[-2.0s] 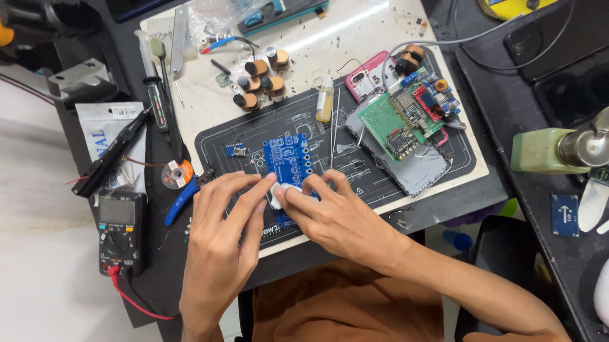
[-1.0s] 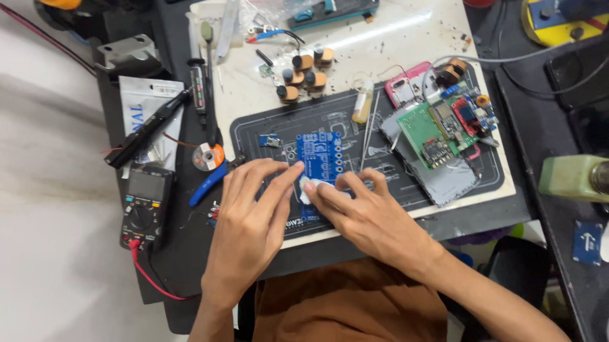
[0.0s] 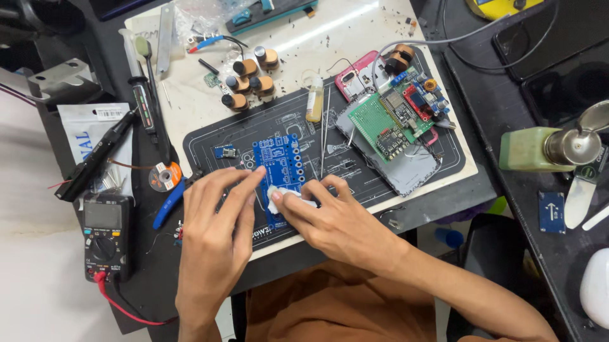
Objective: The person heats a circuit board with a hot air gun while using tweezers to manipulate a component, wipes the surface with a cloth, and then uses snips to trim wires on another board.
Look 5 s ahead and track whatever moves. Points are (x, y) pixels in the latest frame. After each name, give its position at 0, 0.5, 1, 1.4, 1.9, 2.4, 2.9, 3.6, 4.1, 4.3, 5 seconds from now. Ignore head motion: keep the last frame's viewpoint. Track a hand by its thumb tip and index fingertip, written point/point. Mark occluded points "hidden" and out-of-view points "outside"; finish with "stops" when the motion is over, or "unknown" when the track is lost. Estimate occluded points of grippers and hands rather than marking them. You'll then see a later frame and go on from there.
white tissue wipe: (282, 198) (276, 198) (279, 194) (271, 204) (486, 104) (477, 75) stops
green perfboard with modules and wires: (397, 118) (397, 118) (397, 118) (397, 118) (397, 118) (422, 104) (417, 109) (384, 134) (368, 128) (352, 125) (346, 134)
grey USB cable: (447, 41) (447, 41) (447, 41) (447, 41) (447, 41) (447, 41) (465, 126) (434, 156) (445, 138) (426, 136) (404, 147)
grey phone back cover: (400, 165) (400, 165) (400, 165) (400, 165) (400, 165) (400, 165) (400, 165) (400, 165) (427, 175) (434, 151) (432, 107)
left hand: (251, 203)/(259, 171) (250, 199)/(260, 169) (237, 205)/(242, 174) (245, 206)/(248, 175) (353, 193)/(334, 135) (412, 156)/(414, 71) (421, 163)/(400, 101) (365, 163)/(390, 139) (333, 160)/(382, 136) (313, 159)/(370, 132) (307, 174)/(361, 143)
right hand: (303, 226)/(279, 197) (299, 228)/(276, 196) (313, 216)/(277, 192) (300, 226)/(270, 199) (484, 129)/(494, 106) (492, 147)/(511, 131) (495, 165)/(529, 147) (459, 160)/(482, 138) (393, 221)/(417, 175) (409, 198)/(420, 160) (416, 153)/(416, 140)

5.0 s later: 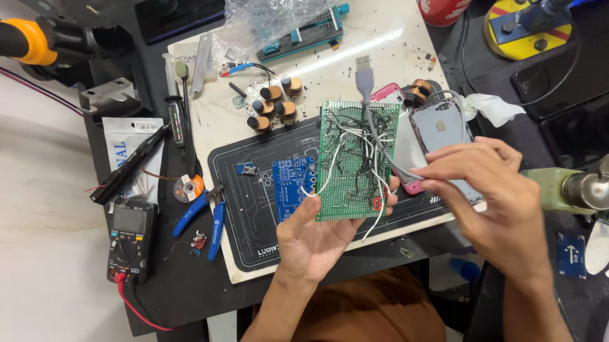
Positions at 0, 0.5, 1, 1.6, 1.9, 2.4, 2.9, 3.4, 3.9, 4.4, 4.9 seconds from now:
blue circuit board: (293, 190) (293, 190) (293, 190) (293, 190) (293, 190) (309, 200) (331, 172) (388, 96) (394, 62) stops
green perfboard with modules and wires: (357, 161) (358, 170) (360, 169) (415, 165) (447, 141) (436, 139) (533, 124) (537, 123) (373, 177) (296, 199) (303, 194)
grey USB cable: (415, 176) (511, 127) (448, 130) stops
left hand: (315, 198)/(371, 170) (322, 207)/(367, 172) (327, 213)/(365, 173) (398, 250)/(386, 171) (327, 266)/(313, 151) (330, 253)/(338, 155) (350, 238)/(376, 122) (405, 116)/(478, 20) (305, 106)/(294, 30) (233, 208)/(221, 186) (244, 207)/(237, 184)
right hand: (423, 184)/(423, 173) (513, 135)/(514, 132) (439, 139)/(452, 112) (403, 196)/(447, 97) (425, 170)/(486, 82) (421, 167)/(486, 80) (521, 148)/(526, 93) (522, 154)/outside (376, 224)/(399, 127) (312, 237)/(286, 167) (327, 234)/(309, 168)

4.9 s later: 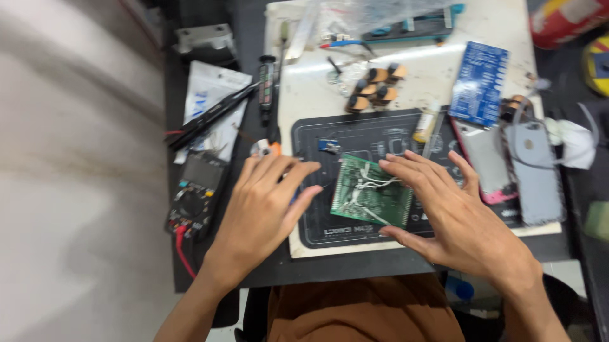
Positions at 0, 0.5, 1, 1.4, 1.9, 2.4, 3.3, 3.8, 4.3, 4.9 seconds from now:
green perfboard with modules and wires: (372, 190) (392, 183) (392, 183) (392, 183) (392, 183) (387, 190) (369, 175) (371, 180) (369, 184) (362, 193)
black and green snips: hidden hidden outside outside outside (582, 327) (425, 170) (459, 164) (447, 154) (397, 176)
left hand: (315, 190)/(313, 166) (332, 196)/(372, 178) (452, 243)/(509, 245) (581, 316)/outside (503, 275)/(536, 261) (397, 179)/(394, 158) (340, 157)/(345, 146) (365, 179)/(363, 158) (354, 174)/(351, 166) (350, 196)/(361, 177)
right hand: (386, 234)/(388, 166) outside outside outside unknown

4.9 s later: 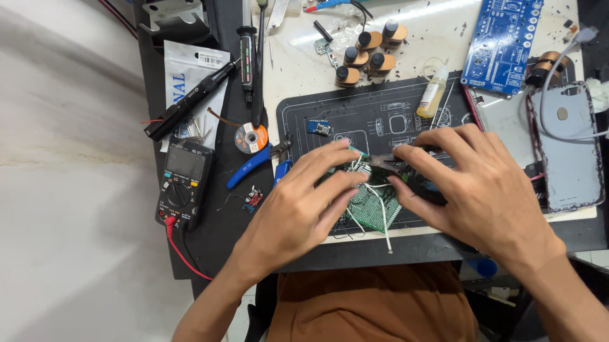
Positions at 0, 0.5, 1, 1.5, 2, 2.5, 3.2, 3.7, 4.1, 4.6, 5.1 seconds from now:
black and green snips: (403, 171) (404, 179) (412, 170) (408, 171) (407, 170) (407, 172) (444, 177) (422, 188) (421, 189) (415, 190) (416, 194)
left hand: (350, 195)/(360, 175) (349, 204)/(367, 182) (349, 200)/(368, 175) (350, 183)/(358, 160) (346, 183)/(359, 160) (351, 182)/(360, 164) (374, 180)/(384, 174) (361, 185)/(380, 179) (364, 184)/(383, 178) (365, 186)/(380, 181) (369, 188)/(381, 181)
right hand: (397, 188)/(404, 151) (401, 194)/(404, 159) (404, 185)/(415, 157) (406, 188)/(409, 153) (405, 186)/(407, 153) (405, 189)/(407, 153) (441, 196)/(440, 162) (424, 201)/(424, 174) (422, 202)/(423, 175) (413, 200)/(425, 175) (409, 199)/(427, 178)

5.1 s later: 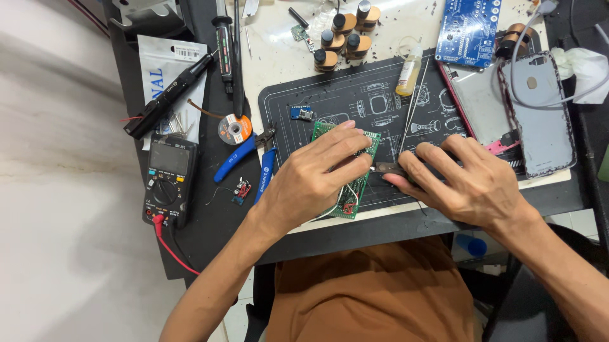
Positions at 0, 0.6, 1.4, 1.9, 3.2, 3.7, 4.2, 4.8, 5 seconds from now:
black and green snips: (398, 169) (392, 160) (395, 158) (406, 160) (387, 158) stops
left hand: (352, 167)/(363, 159) (343, 157)/(361, 147) (346, 151)/(363, 142) (338, 154)/(331, 146) (336, 182)/(347, 173) (338, 178)/(351, 170) stops
right hand: (392, 176)/(407, 153) (398, 179)/(402, 146) (398, 172)/(422, 152) (406, 173)/(417, 144) (387, 173)/(403, 145) stops

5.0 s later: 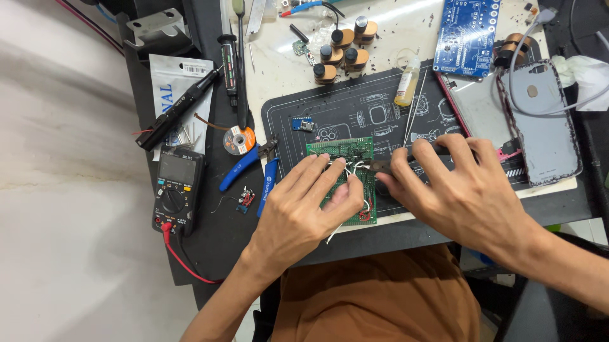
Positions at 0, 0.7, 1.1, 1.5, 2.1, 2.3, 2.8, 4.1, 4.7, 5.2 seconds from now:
black and green snips: (386, 166) (387, 167) (385, 167) (385, 168) (402, 166) (399, 166) (396, 166) (401, 161) (395, 163) (392, 163)
short white wire piece: (334, 232) (335, 233) (335, 234) (341, 240) (273, 147) (254, 135) stops
left hand: (343, 187)/(352, 180) (344, 188)/(352, 181) (343, 187)/(353, 181) (341, 192)/(347, 185) (297, 165)/(278, 167) (318, 169)/(303, 162) (347, 177)/(348, 152) (342, 180)/(346, 156) stops
right hand: (386, 182)/(407, 154) (389, 182)/(409, 159) (386, 183)/(404, 155) (390, 189)/(409, 159) (406, 181)/(417, 152) (403, 182)/(412, 151) (401, 186)/(410, 151) (404, 176)/(415, 144) (398, 182)/(410, 149) (394, 184)/(413, 157)

